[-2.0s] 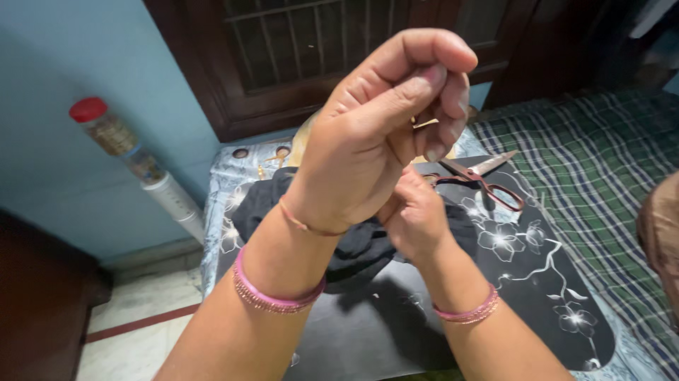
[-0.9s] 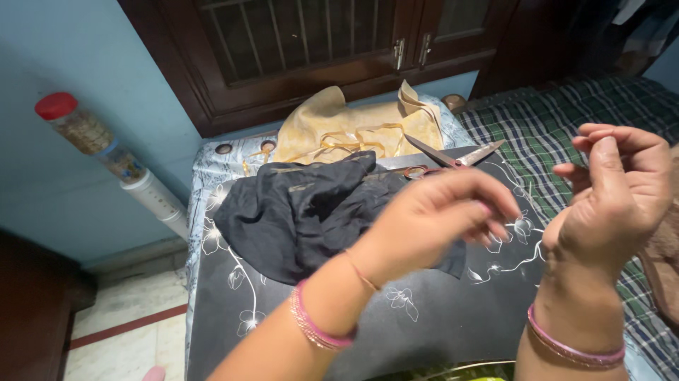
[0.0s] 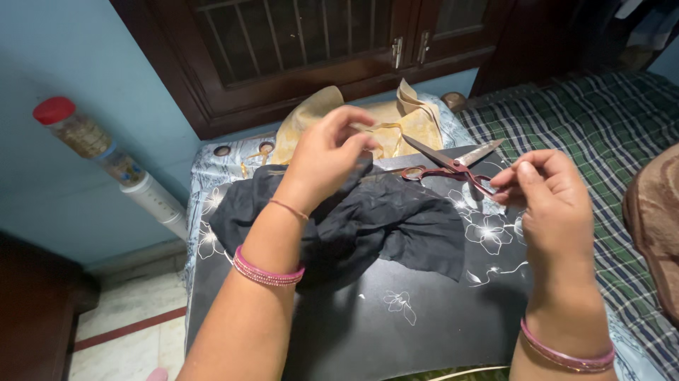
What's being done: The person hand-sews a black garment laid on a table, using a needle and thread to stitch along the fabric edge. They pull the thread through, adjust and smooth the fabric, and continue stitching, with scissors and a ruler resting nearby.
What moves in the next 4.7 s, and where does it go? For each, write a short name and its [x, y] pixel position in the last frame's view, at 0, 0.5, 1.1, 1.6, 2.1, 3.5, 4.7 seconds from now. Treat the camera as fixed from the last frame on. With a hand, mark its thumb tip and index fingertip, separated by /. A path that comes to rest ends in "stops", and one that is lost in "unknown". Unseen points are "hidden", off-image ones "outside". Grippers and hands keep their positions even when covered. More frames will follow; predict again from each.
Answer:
black garment: [345, 222] [339, 225] [352, 255] [353, 258] [379, 257] [373, 258] [384, 269]
sewing needle with thread: [507, 166] [371, 191] [382, 180] hidden hidden hidden hidden
left hand: [363, 136]/[371, 124] [343, 232]/[332, 208] [347, 256]/[336, 252] [346, 211]/[342, 194] [321, 211]/[310, 206] [250, 209]/[251, 199] [245, 218]/[246, 209]
right hand: [526, 163]/[515, 163] [385, 194]/[382, 193] [386, 180]/[388, 179] [387, 186]/[387, 187] [522, 129]/[514, 128] [389, 171]/[385, 175] [405, 173]/[399, 175]

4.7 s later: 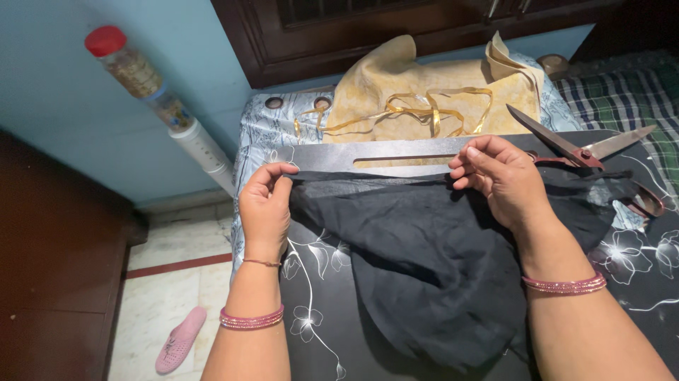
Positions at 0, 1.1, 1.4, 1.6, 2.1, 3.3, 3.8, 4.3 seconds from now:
black garment: [440, 259] [425, 253] stops
right hand: [473, 149]/[465, 151] [431, 177]/[435, 168] stops

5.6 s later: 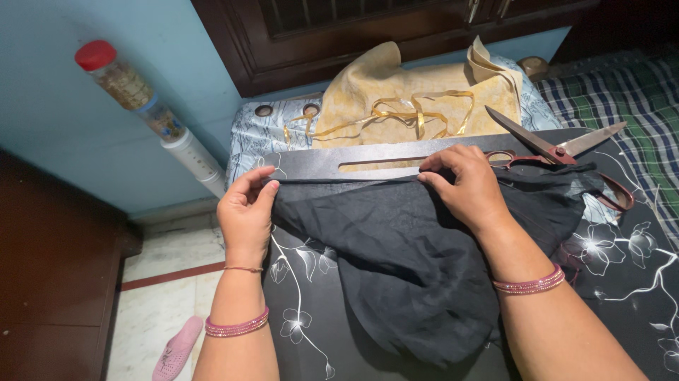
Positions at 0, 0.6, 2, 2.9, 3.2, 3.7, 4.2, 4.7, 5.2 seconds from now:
left hand: [276, 183]/[271, 169] [269, 187]/[272, 180] [284, 191]/[276, 191] [297, 197]/[304, 191] [334, 199]/[316, 174] [347, 213]/[301, 178] [336, 209]/[280, 182] [364, 204]/[318, 170] [399, 220]/[345, 180]

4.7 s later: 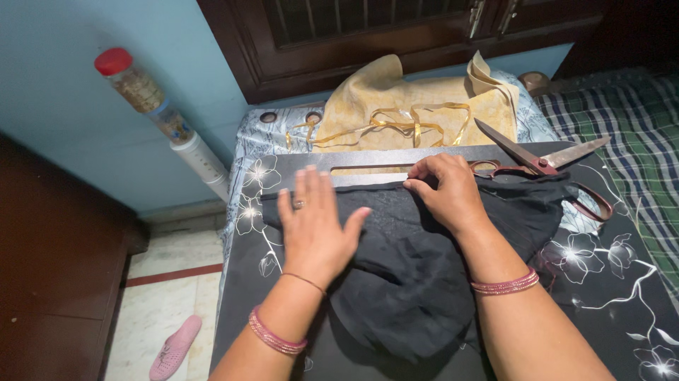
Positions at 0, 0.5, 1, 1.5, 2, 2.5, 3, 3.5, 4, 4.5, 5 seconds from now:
black garment: [403, 254] [406, 258] [409, 260] [405, 260] [404, 264] [398, 265] stops
sewing needle with thread: hidden hidden hidden hidden hidden hidden [393, 182] [412, 174] [395, 186] [391, 182] [388, 185]
left hand: [364, 211]/[320, 176] [397, 228]/[345, 187] [345, 221]/[288, 192] [370, 193]/[360, 179] [391, 198]/[386, 181] [386, 191]/[381, 185] [376, 195]/[378, 188] [377, 191]/[380, 189] [380, 196]/[385, 191] [377, 190]/[382, 191] [376, 188]/[382, 190]
right hand: [409, 186]/[416, 178] [410, 186]/[417, 178] [415, 185]/[423, 176] [411, 187]/[418, 178] [406, 189]/[412, 183] [396, 193]/[396, 183] [404, 187]/[403, 182] [434, 178]/[418, 160] [402, 189]/[396, 183] [412, 182]/[408, 170] [403, 192]/[398, 185]

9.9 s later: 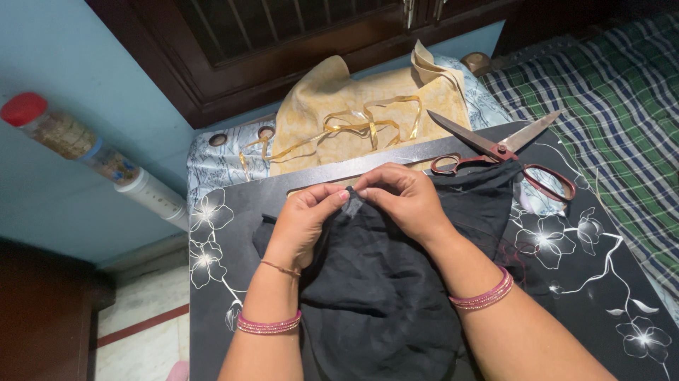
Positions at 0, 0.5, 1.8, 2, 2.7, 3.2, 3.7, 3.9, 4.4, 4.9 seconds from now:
sewing needle with thread: [354, 189] [354, 192] [368, 173] [361, 184] [354, 190] [351, 189] [354, 186] [351, 191] stops
right hand: [365, 195]/[360, 188] [360, 196]/[359, 188] [395, 166]/[392, 160] [368, 191]/[370, 188] [368, 196]/[366, 189] [368, 191]/[362, 184] [373, 188]/[367, 181] [369, 194]/[361, 187] stops

